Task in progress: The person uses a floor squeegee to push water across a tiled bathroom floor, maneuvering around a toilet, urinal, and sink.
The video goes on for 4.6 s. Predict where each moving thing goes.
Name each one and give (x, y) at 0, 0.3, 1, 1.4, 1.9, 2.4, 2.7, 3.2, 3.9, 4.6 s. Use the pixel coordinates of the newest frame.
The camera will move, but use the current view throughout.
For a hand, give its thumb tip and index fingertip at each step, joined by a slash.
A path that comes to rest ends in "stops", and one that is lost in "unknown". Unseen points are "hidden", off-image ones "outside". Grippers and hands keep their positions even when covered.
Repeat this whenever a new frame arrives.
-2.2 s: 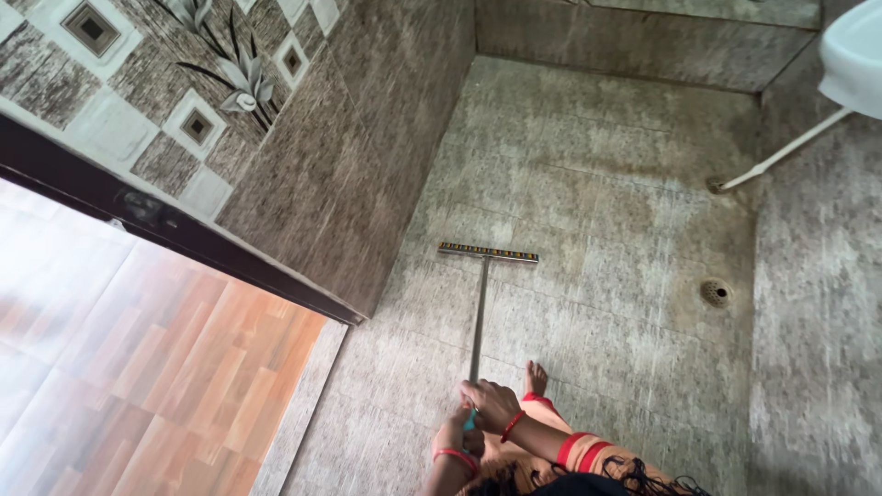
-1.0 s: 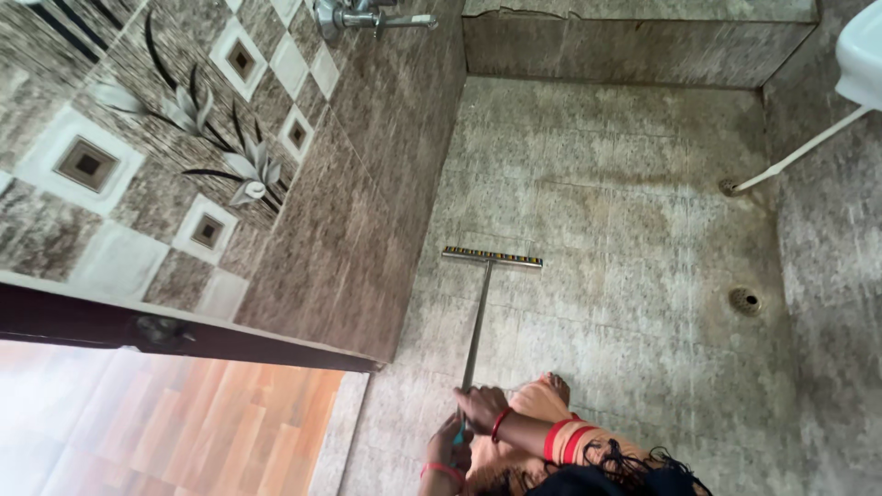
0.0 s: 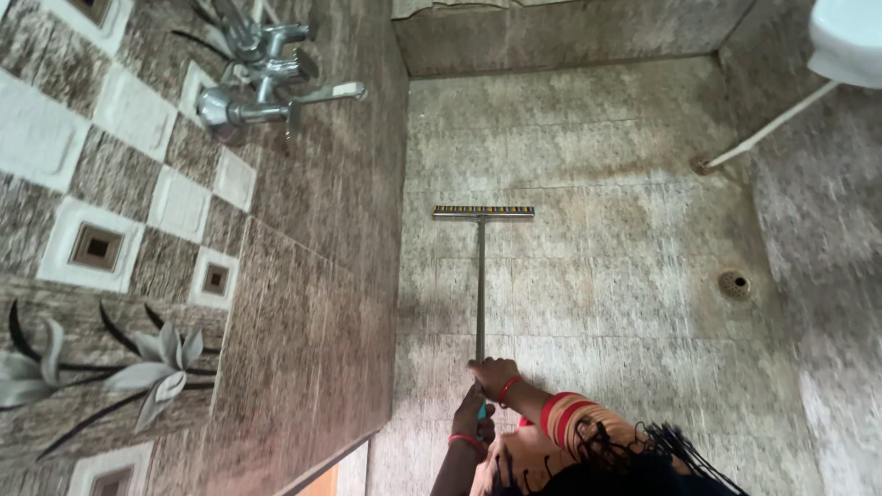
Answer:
floor squeegee with metal pole and teal grip: (481, 287) (476, 299) (506, 381) (540, 437) (543, 393) (538, 304) (548, 346) (574, 416) (581, 295) (569, 380)
left hand: (479, 393)/(480, 379) (477, 397)/(483, 385) (514, 467)/(514, 452) outside outside/(586, 484) (556, 389)/(562, 374) (573, 446)/(583, 435) outside (577, 372)/(568, 353) (561, 481)/(565, 468)
right hand: (478, 390)/(473, 367) (477, 391)/(474, 383) (504, 467)/(492, 447) outside outside/(576, 495) (557, 403)/(561, 381) (577, 472)/(578, 445) outside (552, 414)/(556, 395) outside/(559, 492)

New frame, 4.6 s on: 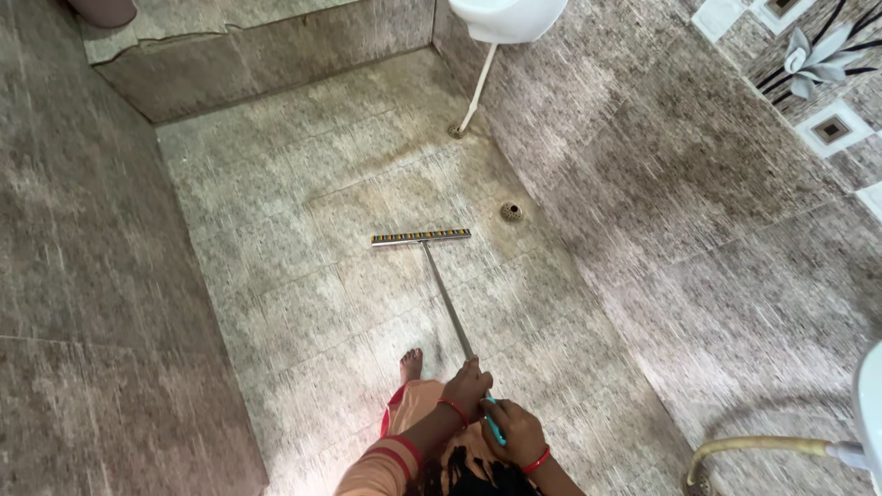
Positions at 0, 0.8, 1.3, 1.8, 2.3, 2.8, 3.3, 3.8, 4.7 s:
floor squeegee with metal pole and teal grip: (449, 306) (433, 212) (415, 277) (406, 348) (330, 271) (342, 332) (349, 442) (271, 318) (357, 427)
left hand: (487, 396)/(485, 384) (474, 292)/(470, 283) (478, 359)/(471, 346) (495, 428)/(484, 407) (401, 350)/(398, 332) (414, 410)/(410, 392) outside/(433, 490) (345, 394)/(347, 376) outside
right hand: (484, 422)/(482, 400) (464, 298)/(464, 281) (473, 376)/(470, 358) (497, 454)/(489, 439) (385, 375)/(380, 356) (408, 443)/(399, 421) outside (322, 428)/(318, 405) outside

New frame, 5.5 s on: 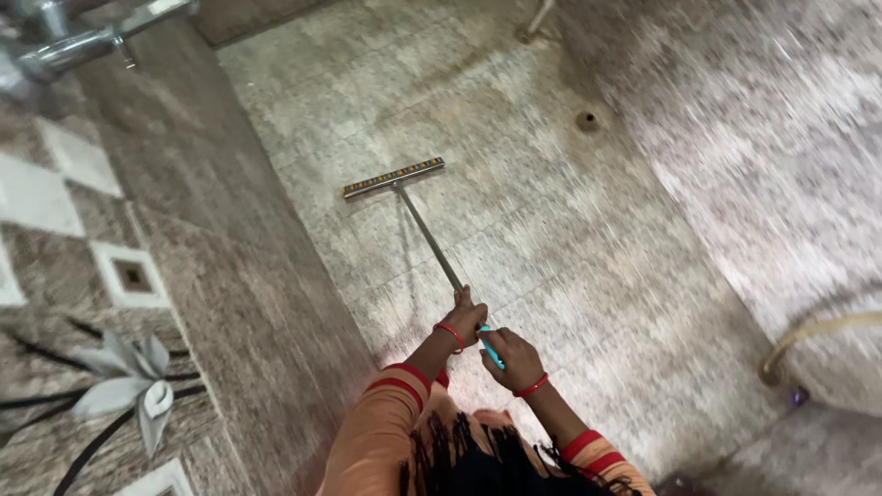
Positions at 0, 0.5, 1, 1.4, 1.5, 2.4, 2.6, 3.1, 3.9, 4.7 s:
floor squeegee with metal pole and teal grip: (433, 244) (537, 337) (594, 373) (608, 278) (606, 279) (595, 383) (621, 346) (639, 331) (625, 376) (597, 379)
left hand: (481, 333)/(484, 318) (560, 440)/(565, 433) (565, 481)/(573, 474) (547, 358)/(566, 352) (551, 355)/(566, 347) (499, 461)/(519, 459) (527, 409)/(546, 413) (553, 392)/(567, 395) (544, 440)/(557, 440) (517, 460)/(539, 452)
right hand: (483, 354)/(482, 335) (572, 482)/(576, 464) outside (562, 370)/(574, 361) (562, 367)/(574, 360) (507, 475)/(529, 463) (532, 416)/(555, 408) (561, 394)/(582, 386) (549, 455)/(568, 445) (522, 485)/(544, 472)

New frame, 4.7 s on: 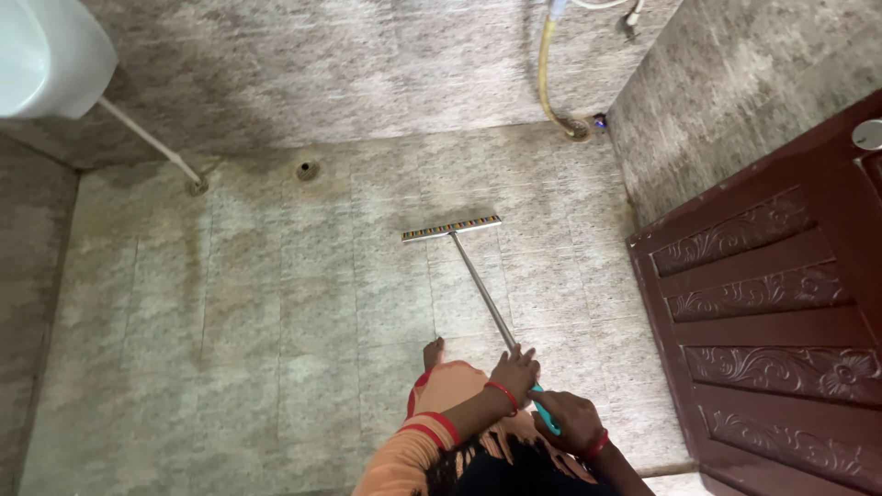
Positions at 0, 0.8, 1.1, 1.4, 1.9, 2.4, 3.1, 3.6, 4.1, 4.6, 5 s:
floor squeegee with metal pole and teal grip: (487, 296) (435, 220) (464, 253) (545, 309) (561, 269) (553, 212) (650, 271) (607, 201) (564, 187) (542, 232) (487, 226)
left hand: (531, 392)/(532, 369) (475, 297)/(477, 289) (518, 333)/(521, 327) (614, 414)/(619, 398) (614, 369)/(619, 358) (603, 300)/(605, 284) (739, 372)/(722, 347) (679, 286)/(672, 267) (629, 252)/(617, 240) (634, 270)/(616, 260) (573, 261)/(561, 251)
right hand: (536, 415)/(532, 391) (464, 317)/(462, 298) (513, 355)/(510, 335) (627, 436)/(624, 413) (638, 390)/(635, 371) (619, 299)/(615, 284) (756, 378)/(750, 359) (698, 291)/(691, 274) (651, 261)/(642, 248) (668, 279)/(654, 271) (596, 274)/(583, 262)

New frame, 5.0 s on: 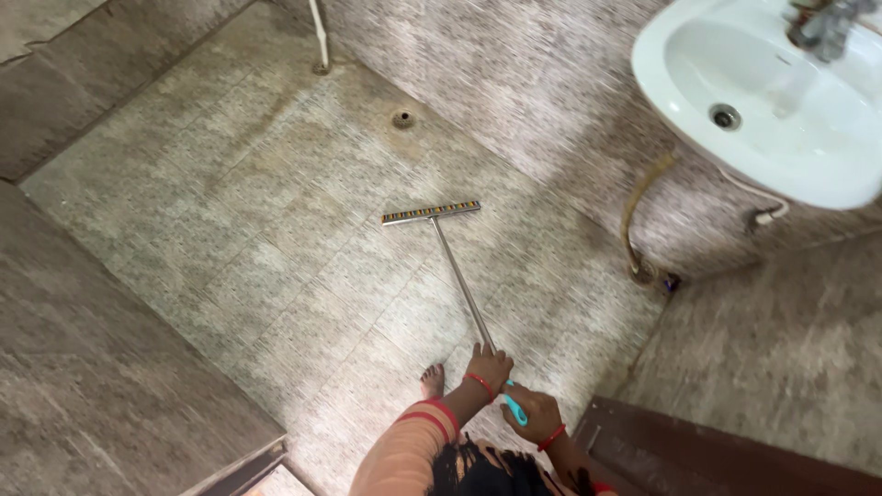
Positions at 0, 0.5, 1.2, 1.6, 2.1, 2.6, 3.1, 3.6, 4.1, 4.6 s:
floor squeegee with metal pole and teal grip: (463, 287) (457, 293) (474, 341) (429, 289) (475, 363) (465, 377) (356, 347) (430, 388) (457, 403) (344, 289)
left hand: (508, 379)/(507, 363) (519, 376)/(514, 358) (550, 409)/(544, 393) (505, 354)/(497, 339) (568, 385)/(557, 373) (574, 396)/(556, 384) (456, 381)/(443, 374) (528, 436)/(526, 422) (552, 469)/(549, 453) (427, 345)/(426, 338)
right hand: (504, 407)/(502, 387) (523, 405)/(515, 386) (564, 448)/(564, 430) (508, 382)/(508, 366) (603, 423)/(596, 405) (600, 433)/(593, 419) (462, 426)/(450, 403) (541, 481)/(536, 460) outside/(562, 484) (422, 378)/(421, 358)

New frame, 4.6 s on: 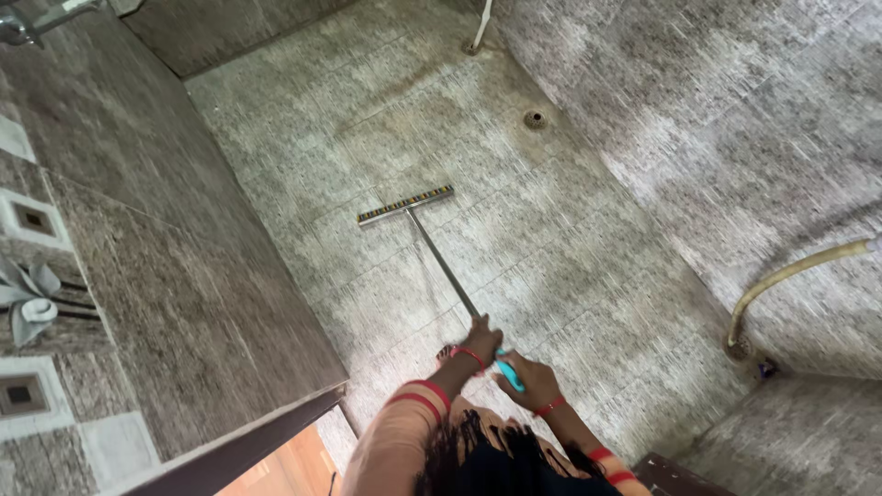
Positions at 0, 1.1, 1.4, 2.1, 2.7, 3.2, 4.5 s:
floor squeegee with metal pole and teal grip: (445, 267) (517, 311) (484, 228) (512, 282) (504, 217) (510, 189) (542, 162)
left hand: (499, 347)/(500, 340) (558, 429)/(561, 416) (517, 313)/(524, 306) (555, 402)/(552, 387) (529, 310)/(533, 304) (532, 275)/(539, 268) (559, 249)/(562, 241)
right hand: (496, 376)/(501, 357) (561, 447)/(569, 429) (514, 328)/(523, 313) (555, 408)/(563, 394) (522, 323)/(532, 310) (532, 276)/(539, 261) (558, 252)/(569, 240)

